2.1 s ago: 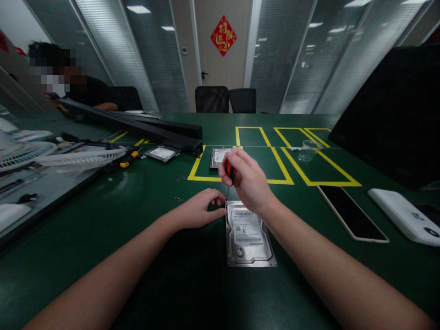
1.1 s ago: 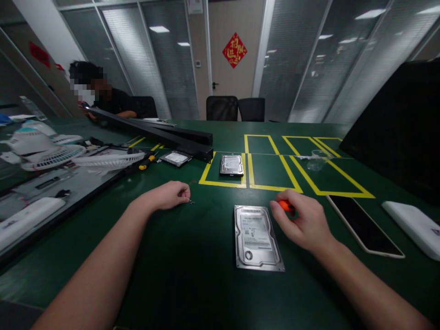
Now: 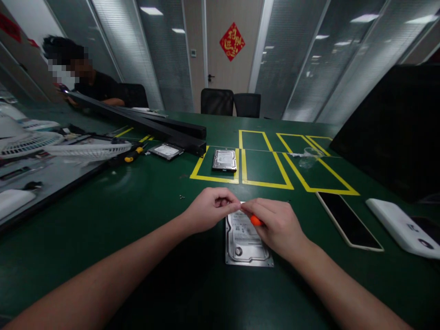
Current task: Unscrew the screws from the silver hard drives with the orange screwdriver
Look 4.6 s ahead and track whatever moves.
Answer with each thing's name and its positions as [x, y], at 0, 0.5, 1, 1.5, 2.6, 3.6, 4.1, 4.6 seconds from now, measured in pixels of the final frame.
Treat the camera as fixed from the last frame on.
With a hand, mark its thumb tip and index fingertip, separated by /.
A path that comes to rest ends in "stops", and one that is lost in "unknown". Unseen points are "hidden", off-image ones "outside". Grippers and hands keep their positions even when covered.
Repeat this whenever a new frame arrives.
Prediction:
orange and black screwdriver: [256, 220] [275, 205] [271, 205] [272, 205] [273, 206] [273, 209] [292, 191] [283, 172]
small silver screw: [241, 204] [250, 204] [256, 203] stops
left hand: [241, 207]/[239, 210] [224, 193]/[223, 197] [220, 190]/[220, 194] [221, 191]/[220, 195] [221, 192]/[220, 195] [221, 192]/[220, 196] [227, 202]/[223, 196] [232, 214]/[227, 203]
right hand: [247, 214]/[240, 210] [266, 204]/[263, 203] [263, 206]/[258, 206] [263, 205]/[257, 206] [265, 208]/[260, 209] [264, 209]/[256, 208] [276, 187]/[271, 189] [297, 154]/[285, 164]

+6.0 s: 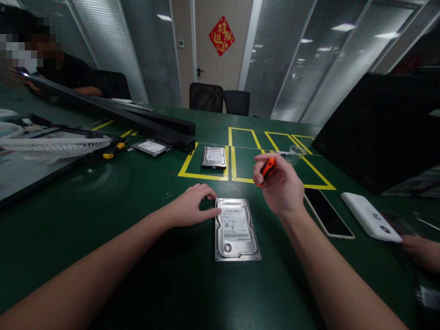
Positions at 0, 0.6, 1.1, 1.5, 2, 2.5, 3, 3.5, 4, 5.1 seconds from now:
right hand: [277, 156]/[262, 162] [265, 158]/[266, 164] [264, 159]/[269, 163] [265, 157]/[269, 163] [265, 158]/[269, 163] [271, 154]/[267, 161] [275, 154]/[264, 161] [279, 153]/[264, 161] [277, 155]/[263, 159] [273, 157]/[265, 163]

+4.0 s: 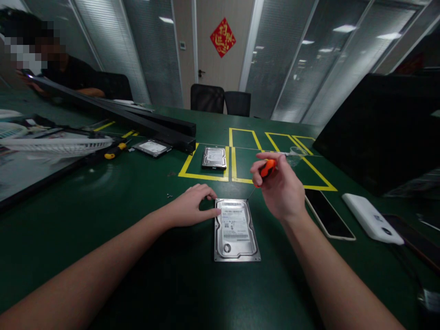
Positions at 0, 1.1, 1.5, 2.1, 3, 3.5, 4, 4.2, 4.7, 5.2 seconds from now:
right hand: [276, 155]/[262, 159] [273, 157]/[265, 163] [277, 156]/[262, 163] [267, 160]/[266, 165] [273, 157]/[267, 166] [268, 160]/[269, 166] [268, 161]/[271, 166] [281, 156]/[265, 164] [282, 156]/[264, 168] [278, 158]/[264, 170]

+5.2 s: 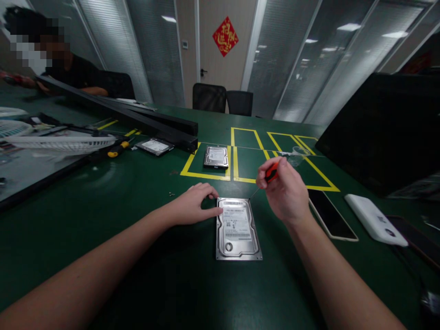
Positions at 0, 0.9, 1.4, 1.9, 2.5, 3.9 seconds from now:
orange and black screwdriver: [270, 172] [253, 192] stops
small silver screw: hidden [171, 192] [191, 205] [219, 223] stops
left hand: [224, 212]/[218, 201] [167, 194]/[169, 193] [178, 191]/[177, 194] [216, 223]/[215, 227] [219, 224]/[216, 227] [222, 223]/[217, 224]
right hand: [281, 157]/[266, 170] [239, 192]/[247, 197] stops

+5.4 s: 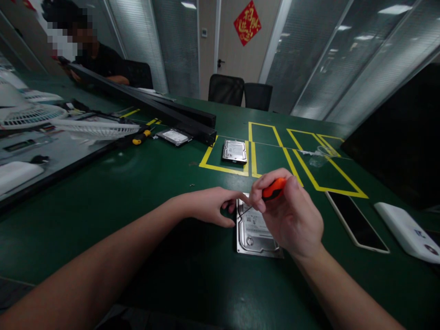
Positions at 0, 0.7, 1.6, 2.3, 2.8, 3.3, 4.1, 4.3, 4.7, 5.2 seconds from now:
right hand: [288, 175]/[266, 189] [276, 177]/[268, 184] [275, 180]/[270, 183] [287, 175]/[262, 182] [287, 175]/[264, 183] [281, 177]/[266, 185] [289, 173]/[266, 184] [276, 181]/[273, 185] [277, 181]/[272, 187] [274, 182]/[275, 184]

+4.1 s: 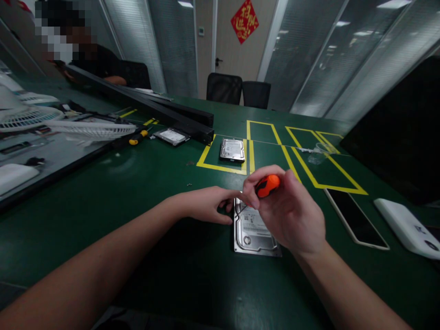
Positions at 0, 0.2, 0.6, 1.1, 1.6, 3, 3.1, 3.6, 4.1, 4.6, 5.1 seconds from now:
right hand: [283, 170]/[260, 181] [269, 178]/[266, 183] [270, 178]/[265, 184] [267, 180]/[269, 181] [272, 178]/[266, 182] [277, 176]/[262, 183] [283, 172]/[257, 184] [281, 172]/[258, 184] [272, 179]/[263, 186] [270, 182]/[264, 187] [268, 182]/[266, 183]

